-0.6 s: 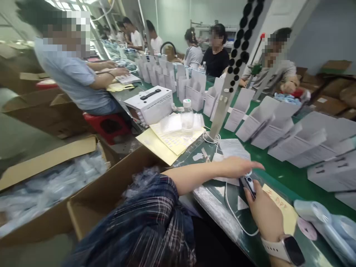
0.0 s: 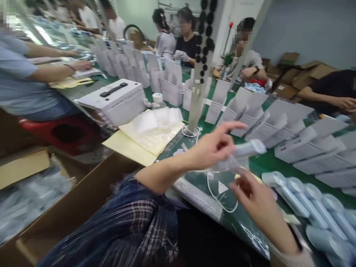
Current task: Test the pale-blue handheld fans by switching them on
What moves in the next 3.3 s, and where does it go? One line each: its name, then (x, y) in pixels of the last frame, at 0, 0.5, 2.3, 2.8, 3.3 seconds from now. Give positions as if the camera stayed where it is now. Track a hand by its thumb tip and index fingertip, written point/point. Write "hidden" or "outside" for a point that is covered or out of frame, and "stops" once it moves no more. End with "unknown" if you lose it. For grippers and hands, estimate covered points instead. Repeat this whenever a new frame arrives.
pale-blue handheld fan: (244, 151) (262, 149) hidden hidden hidden
pale-blue handheld fan: (282, 191) (282, 191) (275, 191) (228, 179) (242, 199)
bubble-wrap pouch: (236, 157) (258, 150) hidden hidden hidden
bubble-wrap pouch: hidden hidden (214, 159) (209, 154) (210, 156)
left hand: (236, 154)/(249, 137) (180, 148)/(190, 142) (228, 177)/(226, 181) (222, 161)/(229, 157) (242, 176)/(264, 162)
right hand: (238, 182)/(238, 181) (276, 143)/(270, 134) (269, 199)/(273, 199) (232, 191)/(235, 184) (236, 217)/(232, 193)

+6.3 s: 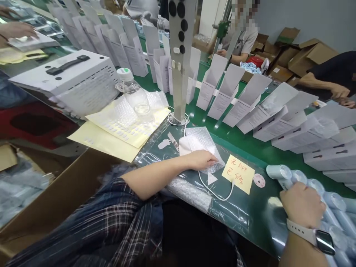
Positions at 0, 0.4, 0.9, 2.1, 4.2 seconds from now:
pale-blue handheld fan: (274, 176) (246, 166) (219, 168) hidden hidden
bubble-wrap pouch: (204, 145) (203, 144) (195, 140) (210, 206) hidden
left hand: (214, 163)/(218, 165) (213, 162)/(218, 160) (213, 155)/(223, 148) (236, 179)/(256, 170) (212, 161)/(215, 158)

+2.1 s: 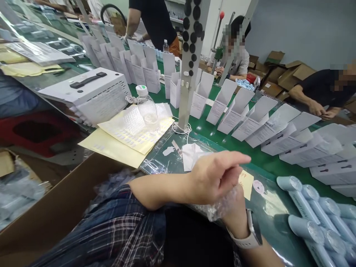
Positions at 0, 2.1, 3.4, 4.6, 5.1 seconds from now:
pale-blue handheld fan: (310, 238) hidden (244, 182) (229, 173) (252, 187)
bubble-wrap pouch: hidden (209, 150) (237, 158) (214, 149) (214, 154)
left hand: (239, 175)/(255, 164) (214, 167)/(217, 165) (226, 171)/(251, 173) (226, 156)/(233, 151) (251, 179)/(276, 167)

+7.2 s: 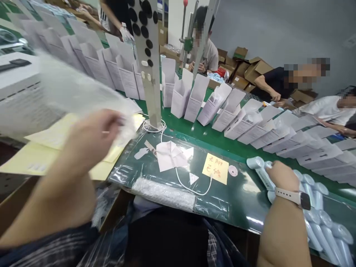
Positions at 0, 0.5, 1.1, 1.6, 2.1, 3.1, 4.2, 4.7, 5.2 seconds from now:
pale-blue handheld fan: (260, 171) (214, 167) (206, 174) (207, 169) (220, 179) (232, 156) hidden hidden hidden
pale-blue handheld fan: (274, 198) (274, 198) (274, 198) (274, 198) (274, 198) (274, 198) (274, 198) (274, 198) (283, 206)
bubble-wrap pouch: (83, 96) (187, 148) (184, 148) (199, 170) (221, 177) (234, 155) hidden hidden hidden
bubble-wrap pouch: hidden hidden hidden hidden hidden hidden outside (97, 114) (146, 134)
left hand: (114, 124)/(120, 120) (194, 164)/(193, 166) (197, 169)/(214, 165) (220, 151)/(223, 131) (227, 184)/(232, 175) (164, 150)/(168, 150) (54, 111)/(68, 106) (100, 117)/(98, 118) unknown
right hand: (266, 167)/(267, 168) (216, 179)/(218, 172) (204, 174)/(206, 167) (217, 181)/(218, 172) (207, 174)/(211, 168) (237, 145)/(244, 143) (198, 97)/(207, 95) (254, 148)/(258, 142) (281, 216)/(287, 221)

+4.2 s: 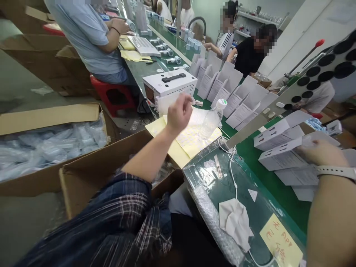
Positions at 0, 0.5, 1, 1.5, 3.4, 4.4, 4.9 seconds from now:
pale-blue handheld fan: outside outside outside (268, 228) hidden hidden hidden
bubble-wrap pouch: (171, 104) (199, 115) (222, 147) (249, 184) hidden hidden hidden
bubble-wrap pouch: hidden hidden hidden hidden (168, 104) (183, 93) (183, 88)
left hand: (192, 109)/(197, 108) (200, 118)/(197, 117) unknown
right hand: (295, 140)/(308, 143) outside outside (271, 254)/(271, 243) unknown

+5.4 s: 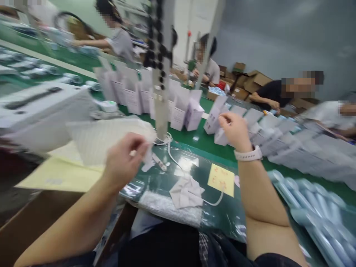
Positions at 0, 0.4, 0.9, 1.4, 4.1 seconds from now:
pale-blue handheld fan: hidden (312, 225) (280, 204) (206, 176) hidden
bubble-wrap pouch: (108, 139) (174, 163) (175, 162) (169, 162) hidden
left hand: (147, 142)/(144, 144) (198, 175)/(195, 177) (199, 177)/(198, 177) (192, 169)/(194, 157) (95, 125)/(100, 126)
right hand: (217, 119)/(214, 120) (319, 223)/(330, 230) (270, 217)/(272, 215) (208, 188)/(210, 181) unknown

